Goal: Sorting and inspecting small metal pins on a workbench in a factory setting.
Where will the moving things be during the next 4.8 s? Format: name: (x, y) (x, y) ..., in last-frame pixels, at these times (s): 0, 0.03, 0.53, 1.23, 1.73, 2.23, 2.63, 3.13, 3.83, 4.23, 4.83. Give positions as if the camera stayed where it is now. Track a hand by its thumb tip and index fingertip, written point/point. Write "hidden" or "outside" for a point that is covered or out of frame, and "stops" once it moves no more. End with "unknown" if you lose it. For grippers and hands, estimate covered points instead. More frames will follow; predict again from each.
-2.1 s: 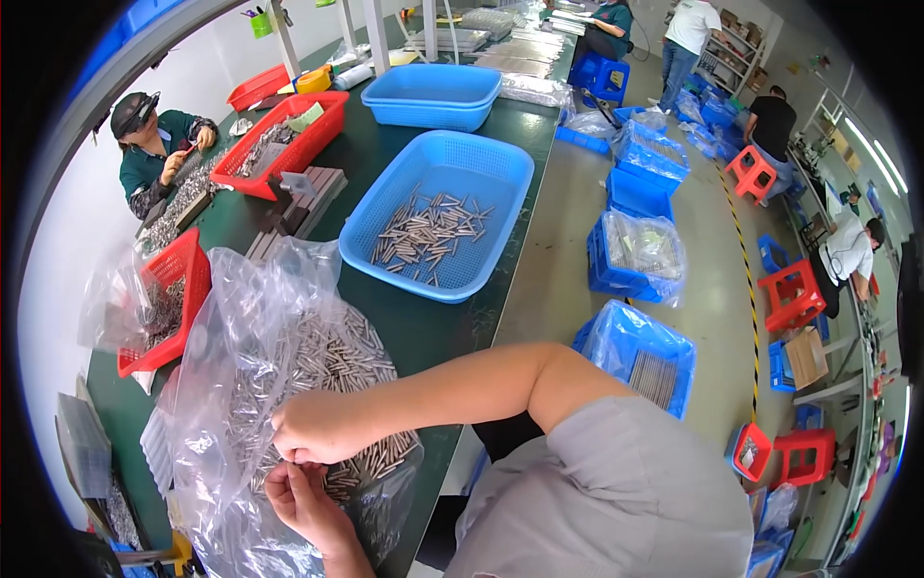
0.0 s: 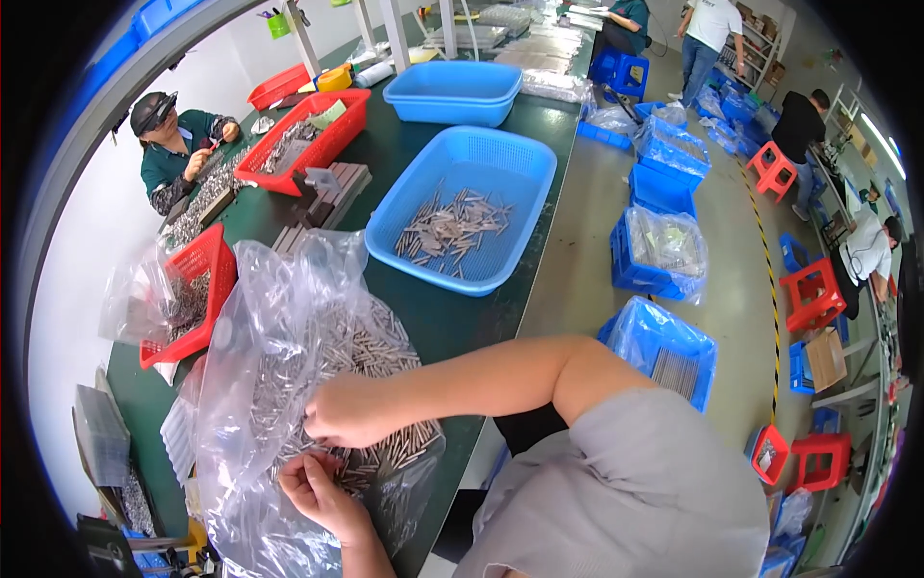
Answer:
right hand: (333, 443)/(334, 434) (329, 442)/(330, 434) (311, 446)/(307, 439) (315, 446)/(323, 435) (331, 374)/(335, 366) (345, 452)/(348, 442) (309, 437)/(311, 428) (321, 448)/(322, 441) (324, 458)/(326, 446) (324, 453)/(327, 435) (350, 436)/(347, 423)

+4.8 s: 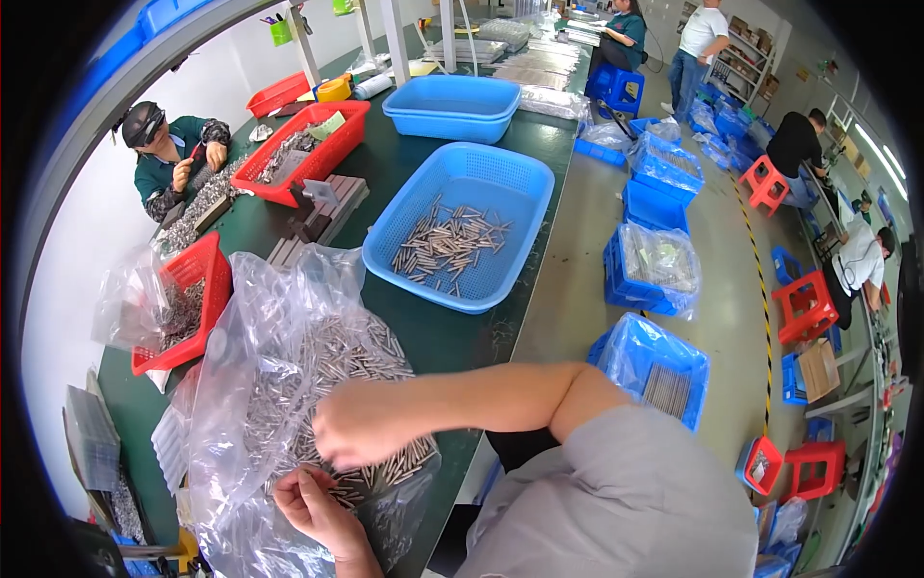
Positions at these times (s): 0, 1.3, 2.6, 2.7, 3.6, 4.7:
left hand: (301, 473)/(304, 475) (304, 473)/(306, 469) (293, 477)/(297, 480) (289, 479)/(293, 482) (310, 470)/(310, 472) (319, 468)/(320, 468)
right hand: (345, 454)/(343, 441) (316, 464)/(314, 455) (351, 464)/(348, 451) (347, 482)/(343, 470) (335, 448)/(337, 437) (333, 463)/(330, 456)

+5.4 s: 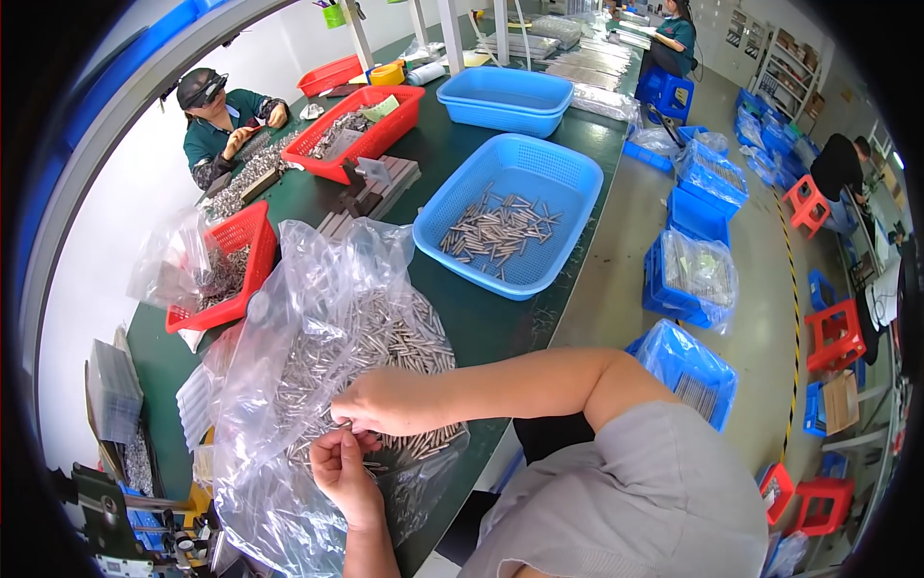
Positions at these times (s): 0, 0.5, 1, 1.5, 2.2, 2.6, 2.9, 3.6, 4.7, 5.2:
left hand: (344, 435)/(344, 433) (340, 433)/(342, 432) (337, 434)/(339, 432) (340, 436)/(341, 433) (341, 434)/(339, 434) (324, 438)/(325, 441) (329, 434)/(330, 437) (331, 431)/(330, 433) (364, 430)/(361, 427) (344, 435)/(344, 432)
right hand: (360, 432)/(362, 421) (361, 428)/(365, 417) (353, 425)/(352, 417) (357, 429)/(362, 421) (394, 289)/(395, 283) (368, 435)/(367, 424) (356, 412)/(354, 405) (386, 416)/(386, 412) (364, 432)/(361, 422) (356, 431)/(363, 417)

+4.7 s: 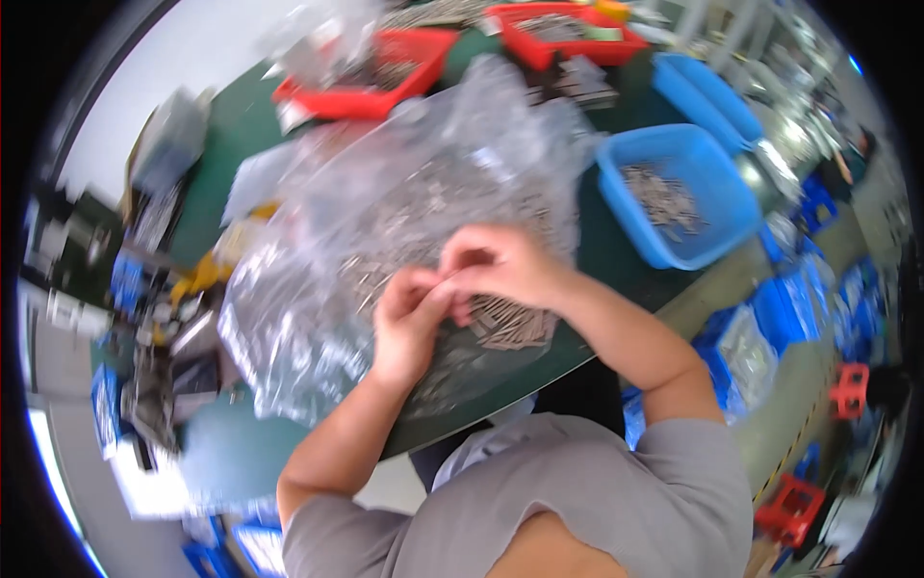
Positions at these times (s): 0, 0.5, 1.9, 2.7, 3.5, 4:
left hand: (443, 288)/(442, 284) (418, 282)/(420, 279) (409, 277)/(407, 279) (422, 282)/(421, 281) stops

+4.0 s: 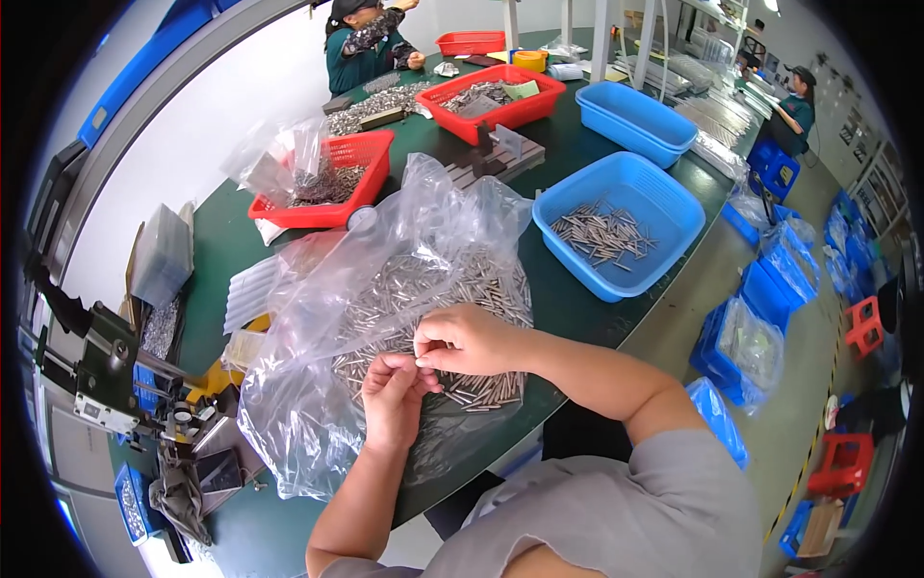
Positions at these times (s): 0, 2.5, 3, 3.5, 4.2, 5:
left hand: (406, 362)/(409, 360) (386, 355)/(395, 360) (428, 335)/(420, 333) (523, 341)/(528, 331) (392, 358)/(387, 347) (383, 352)/(375, 339)
right hand: (427, 358)/(430, 348) (194, 510)/(187, 495) (130, 532)/(125, 515) (130, 560)/(120, 540) (273, 456)/(270, 440) (342, 369)/(341, 362)

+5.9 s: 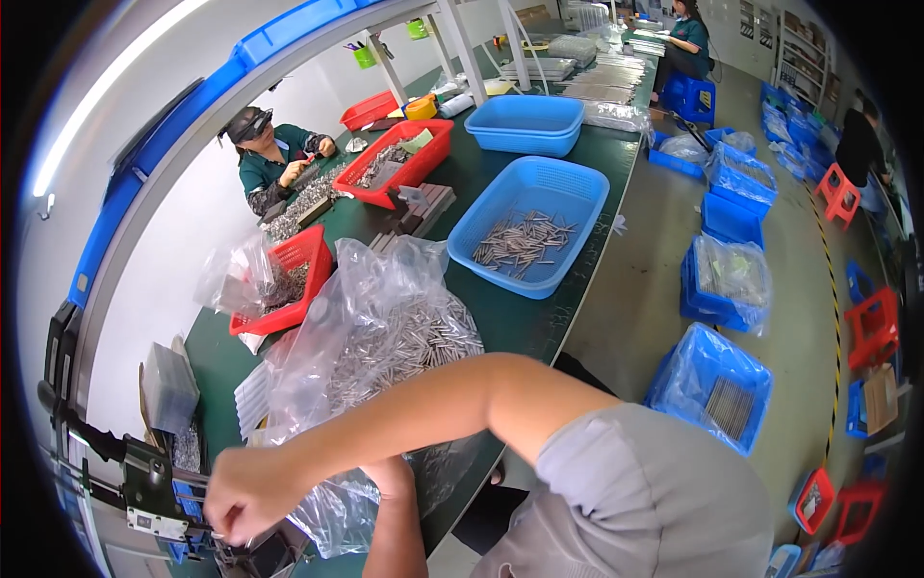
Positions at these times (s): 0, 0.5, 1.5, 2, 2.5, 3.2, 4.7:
left hand: (379, 424)/(372, 413) (357, 422)/(357, 420) (351, 430)/(351, 429) (349, 432)/(350, 429) (349, 431)/(352, 428) (371, 421)/(370, 420) (367, 423)/(367, 425)
right hand: (244, 537)/(244, 532) (336, 417)/(336, 412) (352, 413)/(350, 412) (352, 410)/(355, 409) (360, 420)/(367, 417) (442, 253)/(443, 248) (393, 414)/(387, 404)

